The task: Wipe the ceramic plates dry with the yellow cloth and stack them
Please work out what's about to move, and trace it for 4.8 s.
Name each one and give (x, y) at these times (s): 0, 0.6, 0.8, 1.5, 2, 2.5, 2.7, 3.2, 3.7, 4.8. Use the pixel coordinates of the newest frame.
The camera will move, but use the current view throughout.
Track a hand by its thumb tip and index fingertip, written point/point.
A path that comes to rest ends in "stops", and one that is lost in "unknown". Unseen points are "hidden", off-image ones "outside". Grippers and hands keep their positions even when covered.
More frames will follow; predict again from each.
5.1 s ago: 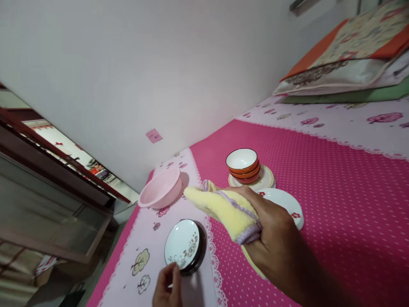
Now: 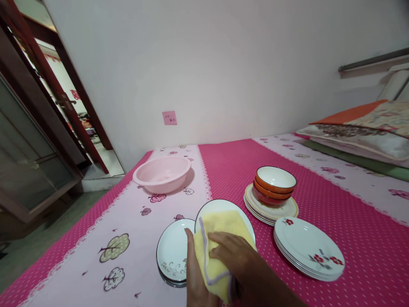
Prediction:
yellow cloth with purple trim: (220, 247) (239, 240) (223, 256) (242, 236) (284, 215) (267, 231) (264, 224) (239, 232) (249, 230) (197, 253)
white dark-rimmed floral plate: (225, 232) (217, 232) (217, 230) (222, 235) (225, 241) (257, 278) (246, 267) (203, 229) (214, 248) (183, 248)
left hand: (194, 226)/(220, 224) (194, 228)/(211, 217) (196, 227)/(220, 222) (197, 226)/(213, 217) (211, 227)/(209, 224) (229, 244)/(229, 243) (217, 235)/(215, 230) (187, 228)/(191, 224) (190, 224)/(184, 220) (167, 232)/(193, 217)
right hand: (223, 268)/(212, 255) (244, 254)/(236, 252) (232, 271)/(223, 268) (247, 247)/(240, 249) (291, 203)/(288, 192) (262, 242)/(249, 227) (257, 232)/(247, 220) (229, 221)/(222, 216) (236, 226)/(227, 213) (215, 268)/(200, 250)

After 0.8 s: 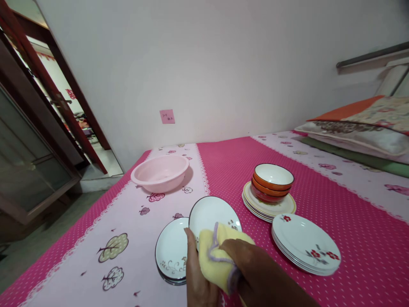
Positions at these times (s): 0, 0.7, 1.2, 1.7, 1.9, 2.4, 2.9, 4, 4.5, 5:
yellow cloth with purple trim: (220, 254) (239, 234) (281, 212) (264, 229) (261, 222) (236, 230) (246, 228) (194, 252) (196, 255) (238, 209)
white dark-rimmed floral plate: (215, 229) (219, 234) (223, 239) (254, 275) (243, 265) (201, 227) (211, 246) (181, 248) (193, 230) (224, 248)
left hand: (194, 226)/(218, 221) (195, 225)/(211, 215) (209, 226)/(207, 222) (226, 243)/(227, 241) (215, 233)/(213, 229) (185, 227)/(189, 223) (187, 223)/(182, 219) (164, 232)/(191, 216) (163, 237)/(176, 219) (195, 241)/(209, 230)
right hand: (229, 269)/(221, 266) (244, 244)/(238, 246) (288, 201)/(284, 189) (259, 240)/(246, 225) (254, 230)/(244, 218) (227, 220)/(220, 214) (233, 224)/(225, 211) (212, 266)/(197, 249) (200, 274)/(183, 259) (244, 228)/(233, 199)

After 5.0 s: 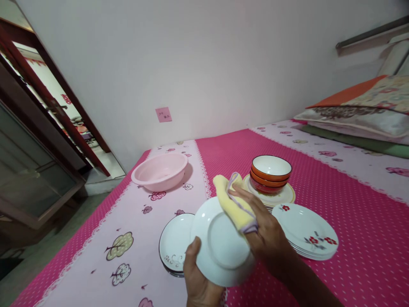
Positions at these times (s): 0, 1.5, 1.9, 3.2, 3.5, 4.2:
yellow cloth with purple trim: (235, 203) (233, 202) (206, 236) (214, 225) (202, 252) (252, 212)
white dark-rimmed floral plate: (223, 240) (220, 234) (195, 233) hidden (203, 235) (219, 211)
left hand: (194, 236)/(208, 224) (184, 230)/(205, 211) (172, 236)/(192, 218) unknown
right hand: (241, 221)/(229, 194) (235, 221)/(229, 194) (196, 262)/(196, 232) (215, 253)/(200, 225) (211, 290)/(194, 274) (236, 212)/(234, 201)

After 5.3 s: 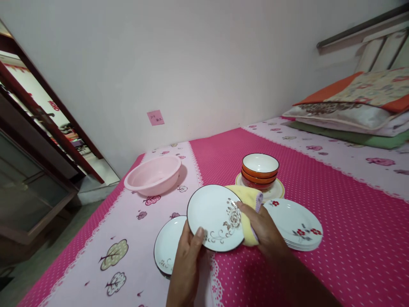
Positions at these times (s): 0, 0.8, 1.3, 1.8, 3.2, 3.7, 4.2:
yellow cloth with purple trim: (248, 209) (255, 206) (262, 191) (218, 217) hidden hidden hidden
white dark-rimmed floral plate: (216, 217) (214, 206) (220, 215) (229, 219) (155, 217) (204, 211) (224, 198)
left hand: (200, 226)/(197, 213) (206, 229)/(193, 206) (211, 233)/(199, 211) (221, 233)/(214, 215) (157, 235)/(144, 221) (204, 228)/(187, 208) (219, 200)/(211, 194)
right hand: (234, 200)/(232, 196) (239, 198)/(243, 185) (254, 190)/(256, 183) (226, 237)/(209, 217) unknown

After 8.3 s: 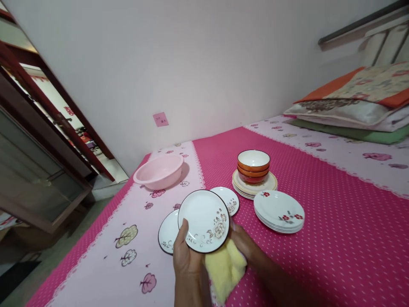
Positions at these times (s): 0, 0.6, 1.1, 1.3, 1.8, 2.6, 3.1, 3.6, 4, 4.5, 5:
yellow cloth with purple trim: hidden (242, 233) (242, 215) (241, 208) (210, 226) (214, 233) (209, 237) (220, 236) (222, 226) (206, 236) (204, 235)
white dark-rimmed floral plate: (203, 221) (213, 222) (202, 221) (199, 221) (198, 221) (210, 229) (211, 225) (207, 225) (196, 221) (198, 222) (194, 222)
left hand: (186, 219)/(192, 210) (188, 217)/(200, 208) (178, 218)/(186, 208) (175, 218)/(184, 209) (177, 218)/(195, 208) (197, 216)/(211, 207) (198, 217)/(211, 208) (199, 222)/(205, 215) (187, 224)/(192, 217) (193, 221)/(201, 216) (190, 221)/(199, 217)

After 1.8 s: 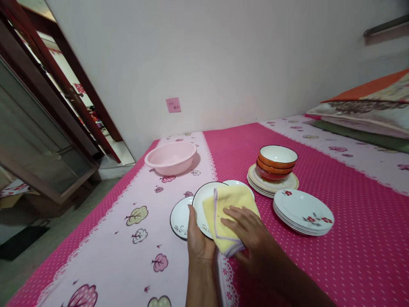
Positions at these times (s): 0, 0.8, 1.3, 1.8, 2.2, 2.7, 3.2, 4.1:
yellow cloth with purple trim: (229, 217) (234, 224) (233, 227) (241, 228) (243, 218) (224, 226) (223, 225) (238, 223)
white dark-rimmed floral plate: (216, 211) (229, 220) (230, 216) (225, 216) (212, 210) (216, 212) (211, 211) (227, 216)
left hand: (194, 204)/(213, 196) (215, 205)/(230, 198) (217, 206)/(230, 199) (217, 211)/(223, 205) (203, 211)/(209, 206) (210, 210)/(219, 206) (206, 210)/(216, 206) (213, 203)/(231, 200)
right hand: (237, 245)/(220, 224) (231, 241)/(223, 219) (249, 248)/(231, 240) (257, 211)/(252, 202) (280, 196)/(292, 184) (235, 230)/(242, 226) (237, 227)/(239, 214) (239, 214)/(229, 210)

